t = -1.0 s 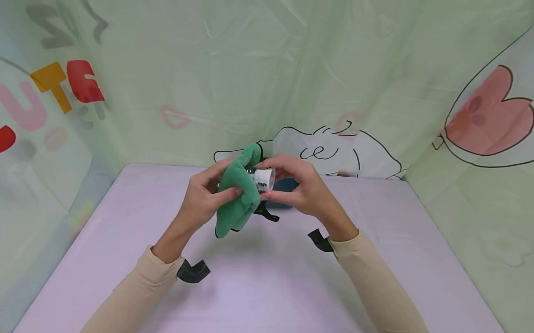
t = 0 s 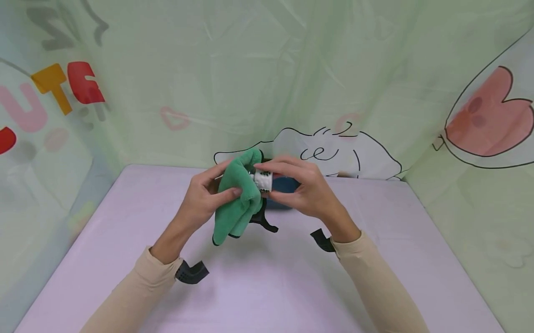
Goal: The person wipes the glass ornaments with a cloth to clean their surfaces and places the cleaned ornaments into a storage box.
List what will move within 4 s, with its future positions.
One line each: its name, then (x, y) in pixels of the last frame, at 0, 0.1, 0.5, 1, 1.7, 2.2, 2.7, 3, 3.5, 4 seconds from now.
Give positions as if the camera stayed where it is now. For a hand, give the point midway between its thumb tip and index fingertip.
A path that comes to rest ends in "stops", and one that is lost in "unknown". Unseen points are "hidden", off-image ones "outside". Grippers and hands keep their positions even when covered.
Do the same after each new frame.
left hand: (255, 175) (254, 175) (256, 177) (263, 185) (255, 178) (250, 172) (251, 172) (254, 175) (257, 180) (259, 182)

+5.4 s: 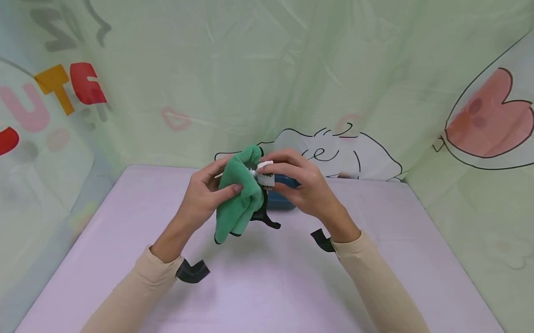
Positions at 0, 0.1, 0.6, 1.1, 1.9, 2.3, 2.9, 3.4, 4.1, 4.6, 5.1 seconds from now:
left hand: (253, 172) (253, 173) (255, 176) (257, 179) (256, 180) (253, 176) (251, 172) (254, 174) (261, 183) (259, 181) (250, 172)
right hand: (279, 178) (279, 178) (275, 180) (274, 179) (272, 182) (270, 186) (273, 183) (274, 183) (280, 179) (275, 181) (273, 184)

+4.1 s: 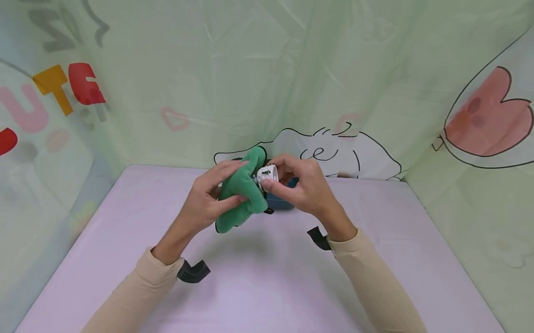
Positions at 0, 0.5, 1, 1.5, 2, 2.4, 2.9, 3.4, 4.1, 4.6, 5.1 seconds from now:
glass snow globe with white base: (261, 178) (260, 179) (255, 180) (259, 170) (261, 170) (265, 172) (266, 172) (260, 169) (259, 165) (262, 165) (263, 171)
left hand: (260, 183) (257, 180) (249, 172) (251, 171) (257, 173) (252, 170) stops
right hand: (279, 178) (274, 181) (272, 184) (279, 167) (275, 169) (272, 168) (273, 173) (274, 175) (273, 170) (275, 169) (276, 174)

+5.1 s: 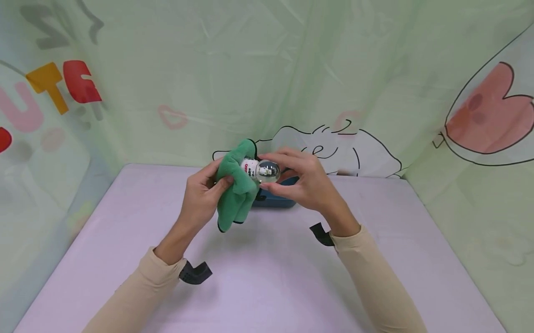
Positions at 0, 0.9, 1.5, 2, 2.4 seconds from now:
green cleaning cloth: (237, 186) (233, 196) (219, 203) (206, 206) (193, 210)
glass snow globe with white base: (261, 170) (269, 170) (272, 177) (272, 173) (271, 172)
left hand: (247, 168) (246, 177) (233, 183) (221, 186) (208, 190)

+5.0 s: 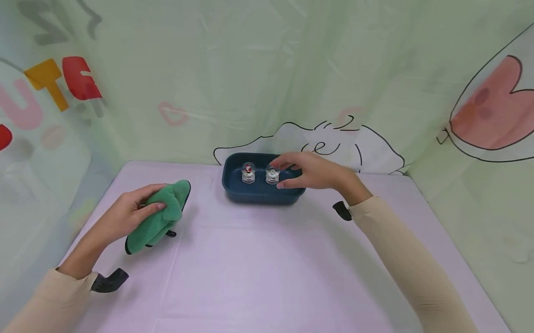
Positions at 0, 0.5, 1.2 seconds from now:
green cleaning cloth: (159, 216) (155, 216) (172, 233)
left hand: (181, 197) (183, 200) (202, 217)
right hand: (287, 176) (298, 205) (313, 220)

